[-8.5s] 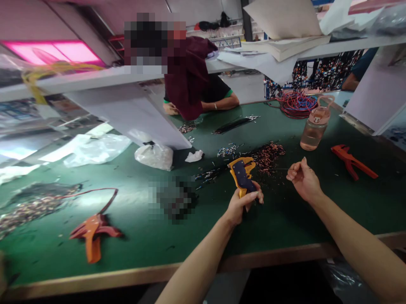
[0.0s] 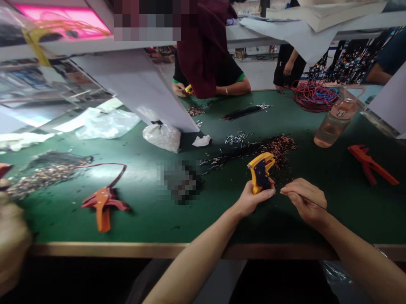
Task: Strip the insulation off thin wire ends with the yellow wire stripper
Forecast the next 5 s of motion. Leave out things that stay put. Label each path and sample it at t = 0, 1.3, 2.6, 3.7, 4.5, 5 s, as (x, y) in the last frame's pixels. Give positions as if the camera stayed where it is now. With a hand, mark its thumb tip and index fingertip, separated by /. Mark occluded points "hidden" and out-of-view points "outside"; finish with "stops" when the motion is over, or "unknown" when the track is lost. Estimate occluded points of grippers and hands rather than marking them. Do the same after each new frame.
yellow and navy wire stripper: (260, 173) (267, 180) (265, 177) (262, 175) (255, 171) (269, 180)
thin black wire: (304, 198) (298, 171) (294, 172) (304, 195) (309, 188) (297, 172)
left hand: (278, 193)/(273, 187) (277, 205)/(280, 195) (280, 193)/(267, 201) (279, 195)/(275, 187) (272, 186)/(265, 191) (278, 205)/(281, 196)
right hand: (288, 193)/(279, 195) (320, 159)/(310, 173) (312, 160)/(306, 173) (287, 191)/(277, 194) (302, 182)/(290, 191) (316, 160)/(306, 174)

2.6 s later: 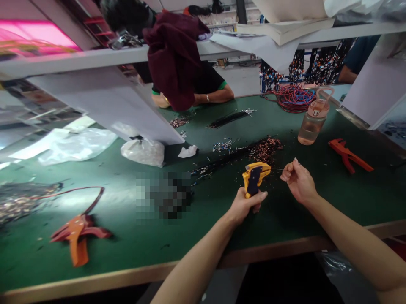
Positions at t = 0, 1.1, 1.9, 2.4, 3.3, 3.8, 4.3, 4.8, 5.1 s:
yellow and navy wire stripper: (253, 180) (250, 178) (242, 175) (257, 182) (257, 182) (241, 173) (250, 179) stops
thin black wire: (280, 171) (289, 191) (294, 184) (282, 171) (283, 172) (287, 170) (289, 187) stops
left hand: (269, 193)/(258, 203) (268, 195)/(264, 188) (260, 187)/(255, 193) (267, 205)/(271, 196) (271, 197)/(260, 206) (259, 191)/(259, 182) (268, 201)/(266, 189) (270, 198)/(265, 191) (268, 194)/(261, 201)
right hand: (294, 158)/(291, 171) (274, 190)/(265, 194) (286, 180)/(276, 190) (297, 157)/(291, 171) (293, 159)/(288, 174) (289, 164)/(279, 178) (277, 185)/(266, 190) (274, 188)/(264, 196) (275, 188)/(264, 195)

